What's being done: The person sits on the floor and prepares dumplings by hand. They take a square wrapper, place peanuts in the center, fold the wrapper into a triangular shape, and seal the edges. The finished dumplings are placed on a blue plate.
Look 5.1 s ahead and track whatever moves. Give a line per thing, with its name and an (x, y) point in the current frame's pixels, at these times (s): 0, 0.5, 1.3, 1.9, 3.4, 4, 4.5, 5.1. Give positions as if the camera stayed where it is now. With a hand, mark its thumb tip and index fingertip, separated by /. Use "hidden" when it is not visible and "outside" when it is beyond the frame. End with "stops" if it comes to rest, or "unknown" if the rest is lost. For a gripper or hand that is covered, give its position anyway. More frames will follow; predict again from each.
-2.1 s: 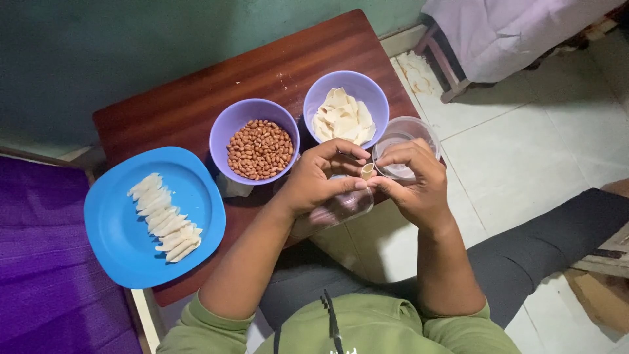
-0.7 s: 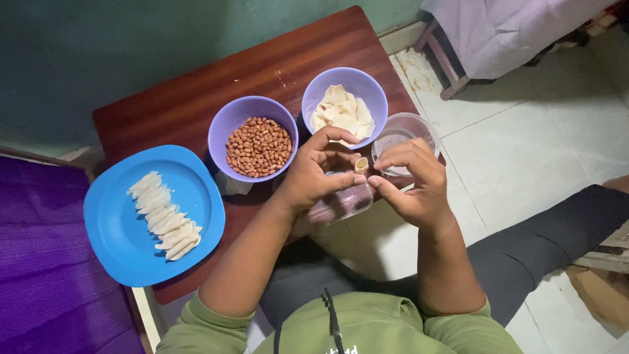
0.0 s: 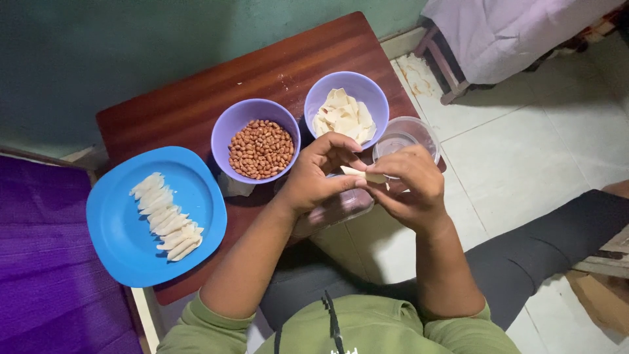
right hand: (360, 182)/(367, 173) (366, 179)/(369, 171) (370, 176)/(368, 169) (372, 174)/(370, 169) (373, 171)/(372, 167) (372, 168)/(372, 164) stops

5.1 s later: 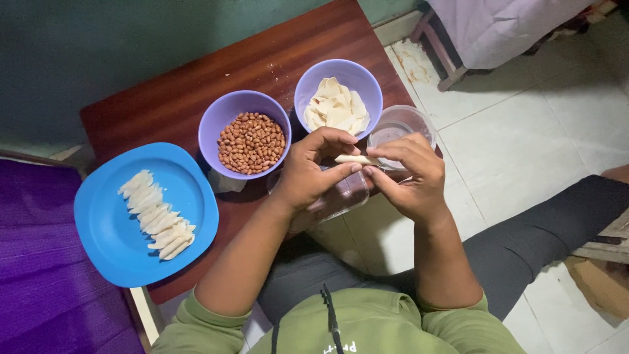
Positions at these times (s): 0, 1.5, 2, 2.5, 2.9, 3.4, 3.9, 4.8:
rolled dumpling wrapper: (357, 159) (356, 160) (357, 162) (365, 179) (230, 234) (137, 252) (119, 238) (152, 232)
left hand: (363, 168)/(356, 139) (362, 168)/(356, 138) (362, 171)/(358, 141) (366, 182)/(372, 167) (240, 234)/(227, 228) (144, 251)/(132, 249) (122, 243)/(115, 233) (146, 240)/(150, 234)
right hand: (364, 163)/(366, 152) (365, 162)/(367, 154) (362, 166)/(364, 158) (368, 182)/(370, 175) (241, 240)/(233, 230) (151, 252)/(142, 242) (131, 235)/(117, 231) (160, 233)/(161, 230)

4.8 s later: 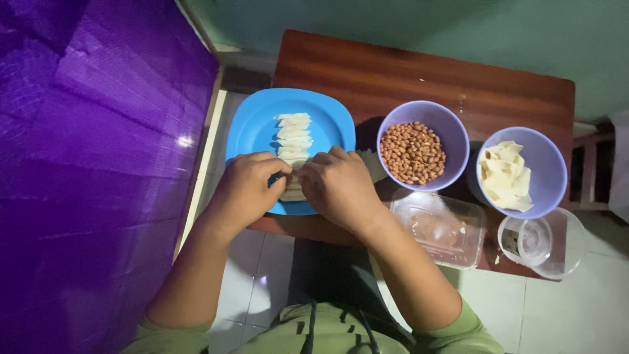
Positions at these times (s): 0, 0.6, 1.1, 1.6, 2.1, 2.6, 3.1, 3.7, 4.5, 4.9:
left hand: (284, 176)/(289, 174) (307, 176)/(311, 166) (411, 200)/(422, 186) (407, 175)/(427, 146) (392, 155)/(402, 129) (386, 158)/(394, 133) (395, 161)/(399, 138) (400, 151)/(401, 136) (403, 155)/(411, 133) (405, 150)/(412, 129)
right hand: (302, 180)/(302, 178) (344, 218)/(343, 200) (495, 248)/(508, 231) (487, 215)/(506, 175) (401, 165)/(413, 128) (396, 162)/(413, 135) (407, 155)/(415, 135) (408, 152)/(416, 137) (411, 154)/(422, 136) (415, 151)/(426, 132)

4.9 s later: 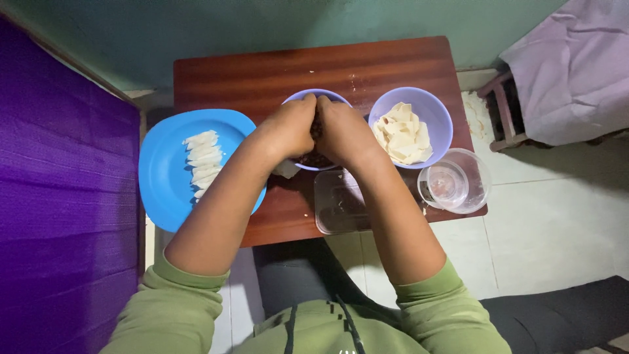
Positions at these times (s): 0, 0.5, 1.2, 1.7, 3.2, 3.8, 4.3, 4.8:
square dumpling wrapper: hidden hidden hidden hidden (412, 132) (419, 134) (359, 146) (360, 154)
left hand: (305, 138)/(306, 117) (297, 145)/(300, 127) (301, 149)/(297, 137) (297, 143)/(296, 139) (396, 152)/(399, 145) (408, 143)/(416, 122) (300, 150)/(307, 143) (314, 153)/(316, 150)
right hand: (316, 136)/(320, 117) (323, 157)/(324, 127) (311, 148)/(316, 123) (322, 151)/(316, 124) (440, 150)/(436, 141) (421, 139)/(427, 119) (365, 154)/(371, 131) (364, 160)/(369, 139)

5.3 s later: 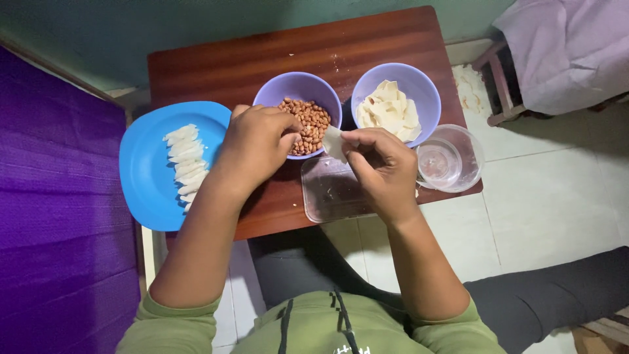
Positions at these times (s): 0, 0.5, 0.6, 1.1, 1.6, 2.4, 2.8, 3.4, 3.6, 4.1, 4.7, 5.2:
square dumpling wrapper: (334, 144) (349, 158) (350, 170) (356, 193) (348, 194) (348, 190) (348, 191) (346, 193) (346, 193) stops
left hand: (294, 138)/(297, 132) (343, 161)/(345, 140) (340, 173)/(351, 160) (334, 197)/(341, 193) (337, 202)/(344, 190) (335, 200)/(341, 191) (336, 201)/(339, 196) (330, 194)/(333, 195) (331, 195)/(334, 194) (335, 197)/(333, 197) (330, 195)/(333, 191) (330, 199)/(334, 187)
right hand: (349, 147)/(344, 135) (354, 164)/(361, 146) (360, 170)/(362, 164) (361, 196)/(361, 200) (358, 195)/(356, 195) (359, 192)/(358, 191) (357, 195)/(357, 191) (358, 199)/(358, 202) (357, 199)/(358, 202) (354, 199)/(357, 201) (350, 198)/(353, 197) (351, 197)/(353, 195)

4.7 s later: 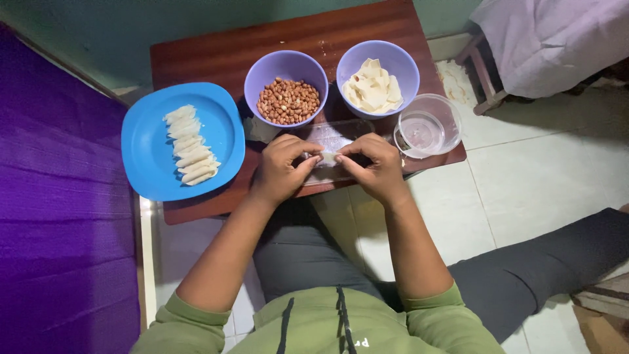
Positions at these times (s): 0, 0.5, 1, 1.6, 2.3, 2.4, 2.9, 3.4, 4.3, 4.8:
square dumpling wrapper: (329, 157) (330, 157) (331, 158) (332, 147) (331, 139) (331, 139) (328, 134) (330, 132) (331, 140) (331, 139)
left hand: (319, 156)/(321, 150) (319, 159)/(322, 145) (321, 158)/(322, 147) (323, 154)/(327, 147) (324, 138)/(325, 128) (325, 139)/(326, 128) (319, 135)/(318, 123) (322, 134)/(320, 121) (323, 139)/(324, 135) (322, 139)/(322, 135)
right hand: (337, 156)/(340, 154) (339, 156)/(341, 152) (338, 158)/(338, 151) (338, 148)/(335, 136) (340, 136)/(339, 134) (338, 137)/(338, 133) (334, 144)/(332, 124) (333, 141)/(332, 120) (334, 142)/(332, 127) (334, 142)/(332, 128)

